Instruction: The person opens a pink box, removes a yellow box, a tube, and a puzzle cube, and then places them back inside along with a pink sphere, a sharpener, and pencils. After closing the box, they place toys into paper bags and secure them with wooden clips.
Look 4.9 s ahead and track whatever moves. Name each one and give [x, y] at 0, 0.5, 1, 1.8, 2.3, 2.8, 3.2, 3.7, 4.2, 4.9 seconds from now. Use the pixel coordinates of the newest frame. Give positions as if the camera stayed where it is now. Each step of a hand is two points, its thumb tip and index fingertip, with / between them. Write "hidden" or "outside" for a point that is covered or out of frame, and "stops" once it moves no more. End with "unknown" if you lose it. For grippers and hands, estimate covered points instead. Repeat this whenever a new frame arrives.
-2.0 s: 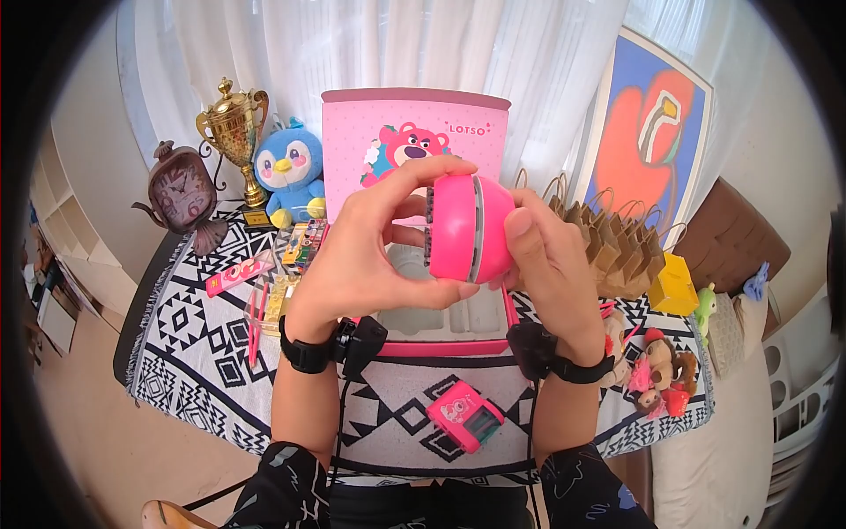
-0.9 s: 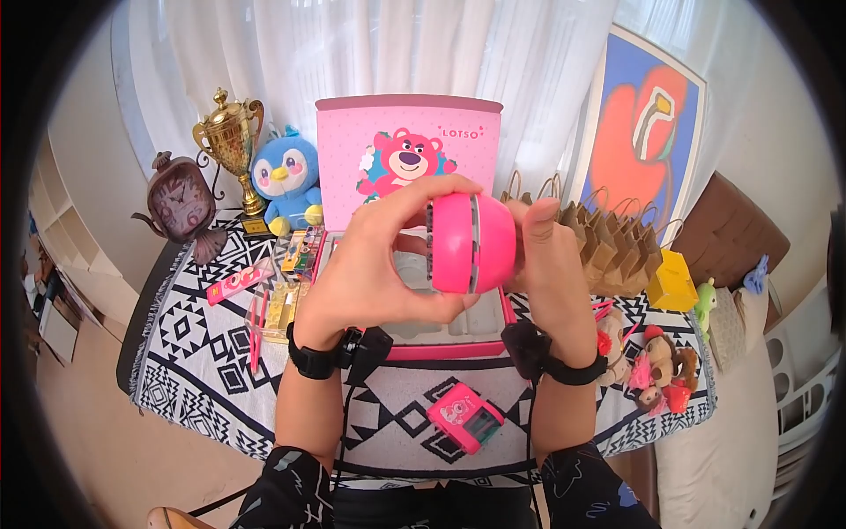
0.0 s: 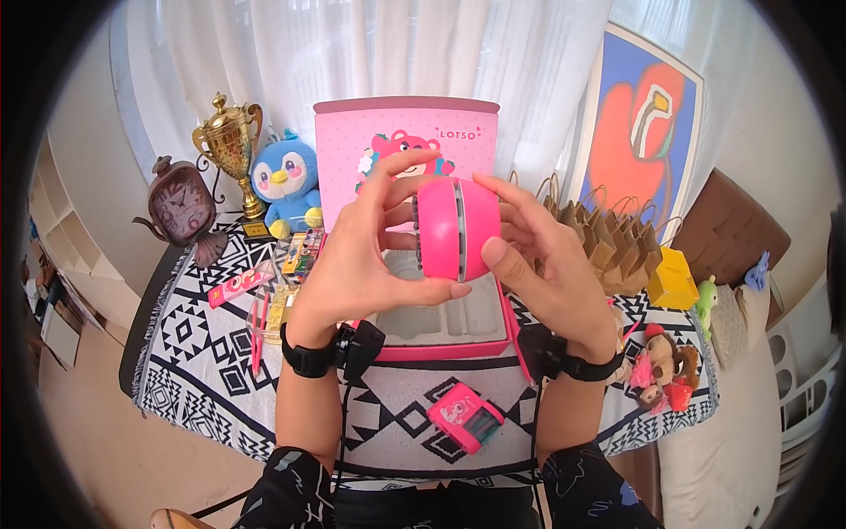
pink sphere gadget: [457, 229] [471, 220] [476, 217] [474, 213] [471, 211] [466, 209] [418, 231] [398, 262] stops
left hand: [465, 292]/[446, 172] [461, 284]/[449, 155] [456, 271]/[443, 158] [452, 257]/[440, 156] [450, 261]/[441, 155] [445, 258]/[435, 152] [389, 239]/[357, 139] [327, 202]/[298, 150] [328, 201]/[301, 153] [334, 201]/[306, 157]
right hand: [486, 241]/[482, 179] [503, 190]/[483, 212] [506, 187]/[489, 203] [493, 196]/[495, 192] [497, 195]/[486, 176] [515, 183]/[468, 182] [434, 223]/[438, 198] [411, 274]/[394, 238] [420, 276]/[388, 250] [399, 280]/[429, 259]

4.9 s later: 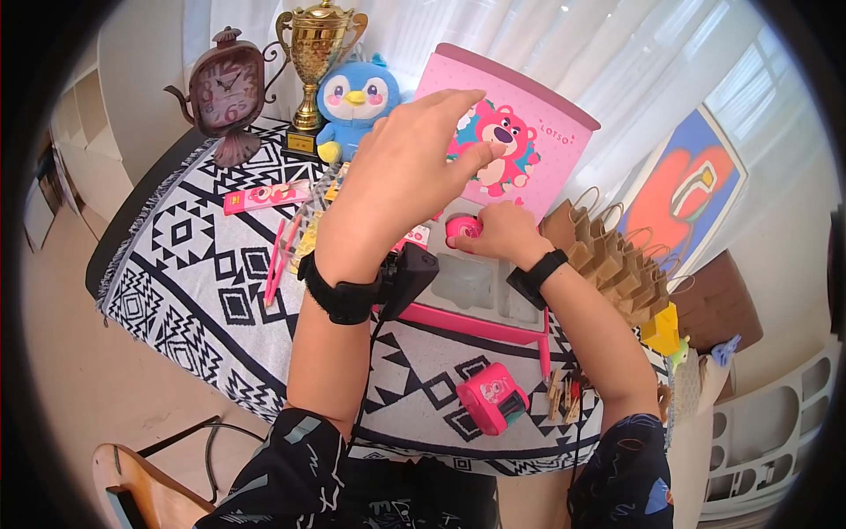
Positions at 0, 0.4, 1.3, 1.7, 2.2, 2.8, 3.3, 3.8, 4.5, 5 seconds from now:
pink pencil sharpener: [492, 398] [492, 398] [492, 398] [491, 391] [536, 293] [520, 235] [546, 202] [537, 197] [551, 211] [585, 207]
left hand: [502, 151]/[478, 93] [501, 151]/[478, 91] [545, 180]/[515, 126] [551, 187]/[517, 142] [514, 309]/[556, 246] [505, 251]/[521, 197] [538, 230]/[536, 180] [515, 212]/[501, 198] [541, 235]/[542, 176] [486, 255]/[484, 237]
right hand: [460, 247]/[491, 236] [474, 249]/[466, 223] [519, 360]/[542, 314] [495, 422]/[507, 364] [559, 301]/[543, 285] [534, 273]/[535, 218] [548, 245]/[563, 190] [554, 226]/[576, 193] [590, 209]/[566, 195] [627, 209]/[590, 191]

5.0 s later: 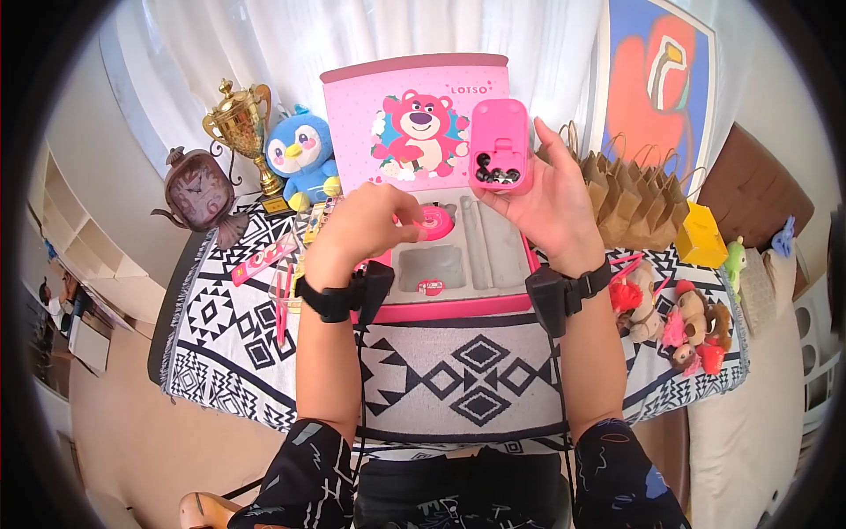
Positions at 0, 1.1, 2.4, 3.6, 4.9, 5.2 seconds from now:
pink pencil sharpener: [501, 145] [545, 144] [542, 145] [540, 141] [516, 144] [516, 143]
small pink battery cover: [431, 286] [431, 286] [445, 277] [470, 145] [508, 168] [509, 170]
left hand: [420, 239]/[416, 222] [421, 244]/[427, 237] [425, 282]/[434, 277] [464, 147]/[468, 142] [497, 155]/[493, 145] [499, 164]/[492, 145]
right hand: [539, 124]/[491, 128] [571, 124]/[540, 116] [562, 125]/[537, 118] [565, 120]/[542, 114] [545, 124]/[512, 115] [545, 123]/[513, 115]

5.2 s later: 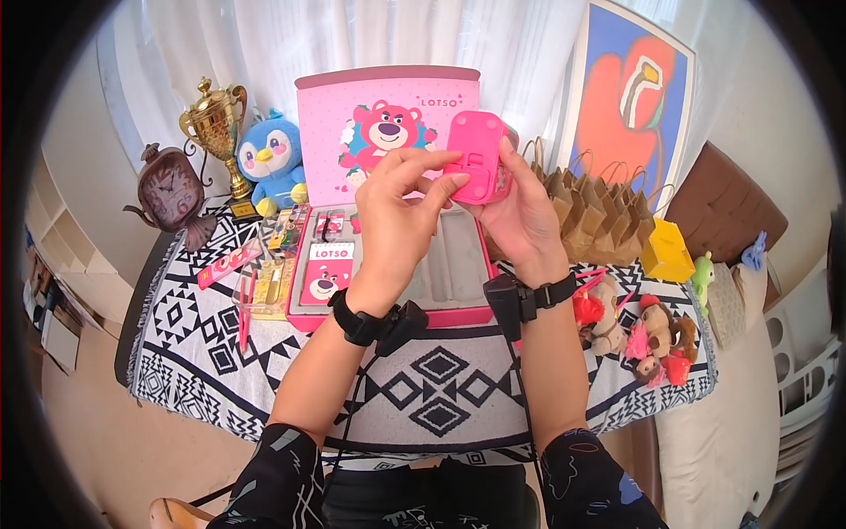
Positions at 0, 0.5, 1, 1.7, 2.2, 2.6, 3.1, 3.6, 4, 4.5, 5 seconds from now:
pink pencil sharpener: [478, 157] [484, 151] [476, 145] [417, 206] [393, 260] [395, 273] [399, 280] [401, 281] [399, 282] [392, 284] [392, 284]
pink pen-shaped tube: [553, 345] [553, 345] [553, 345] [553, 345] [553, 345] [553, 345] [553, 345] [553, 345] [553, 345] [553, 345] [500, 312]
left hand: [461, 178]/[455, 159] [469, 182]/[464, 156] [453, 167]/[436, 140] [403, 231]/[402, 151] [377, 290]/[389, 230] [382, 310]/[390, 244] [377, 305]/[388, 259] [379, 305]/[390, 270] [382, 298]/[388, 269] [374, 295]/[382, 265] [375, 297]/[381, 265]
right hand: [509, 138]/[478, 129] [513, 138]/[490, 125] [482, 143]/[500, 126] [450, 227]/[443, 164] [418, 288]/[408, 230] [418, 293]/[408, 245] [420, 300]/[411, 256] [417, 297]/[416, 267] [409, 294]/[414, 272] [504, 298]/[516, 286] [536, 305]/[550, 300]

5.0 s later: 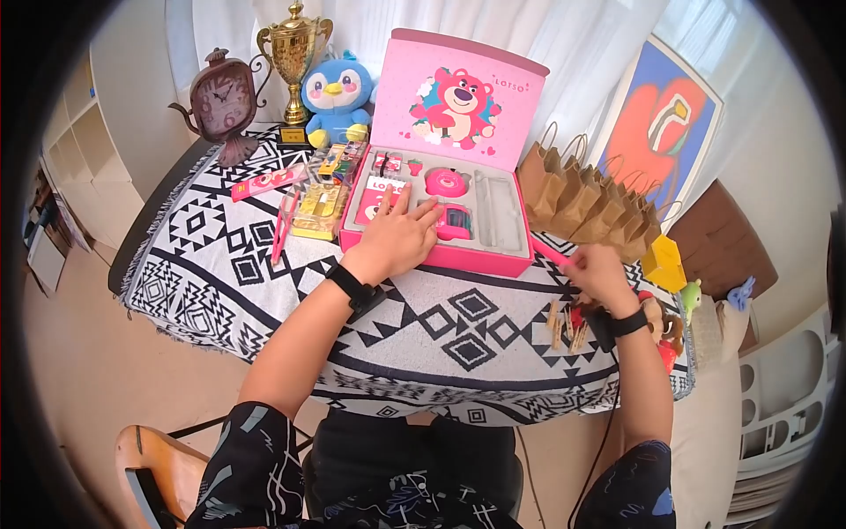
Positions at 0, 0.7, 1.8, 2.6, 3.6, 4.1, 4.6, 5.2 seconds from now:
pink pen-shaped tube: [551, 253] [497, 201] [479, 208] [493, 217] stops
pink bear-print pencil box: [268, 183] [268, 183] [268, 183] [276, 180] [203, 196] [331, 211] [411, 269] [472, 180]
pink pencil: [284, 230] [284, 230] [284, 230] [284, 230] [288, 221] [499, 294] [478, 313] [513, 290]
pink pencil: [278, 229] [278, 229] [278, 229] [278, 229] [280, 225] [493, 298] [478, 335] [491, 328]
right hand: [564, 268]/[574, 267] [510, 161]/[517, 151] [489, 244]/[484, 206] [460, 296]/[459, 276] [261, 278]/[261, 273] [430, 330]/[427, 315] [510, 338]/[517, 315] [546, 303]/[551, 297]

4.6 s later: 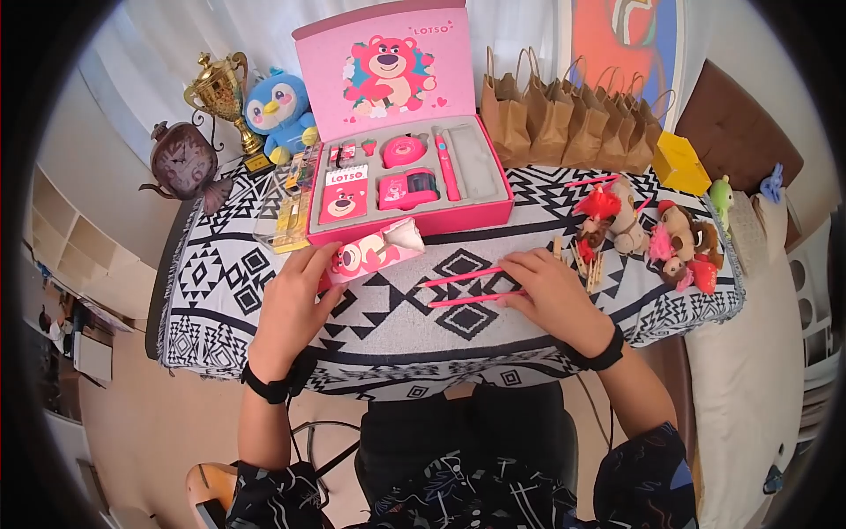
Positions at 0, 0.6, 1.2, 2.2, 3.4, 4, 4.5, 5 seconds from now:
pink bear-print pencil box: [373, 253] [397, 144] [383, 146] [401, 142] [420, 163] [425, 168] [414, 154] [412, 150]
pink pencil: [463, 276] [489, 242] [483, 145] hidden hidden hidden hidden hidden
pink pencil: [468, 300] [485, 287] [485, 287] [485, 287] [544, 144] [480, 160] hidden hidden
pink pencil: [592, 180] [592, 180] [592, 180] [592, 180] [592, 180] [592, 180] [585, 160] [574, 135]
left hand: [339, 286]/[334, 246] [355, 164]/[355, 120] [342, 172]/[332, 133] [353, 180]/[345, 139] [371, 190]/[369, 148] [378, 194]/[376, 152] [366, 188]/[359, 147] [362, 189]/[353, 146]
right hand: [505, 295]/[506, 267] [531, 247]/[535, 238] [520, 143]/[524, 137] [503, 208]/[502, 189] [582, 135]/[605, 114] [496, 163]/[491, 156] [566, 172]/[566, 174] [553, 170]/[551, 168]

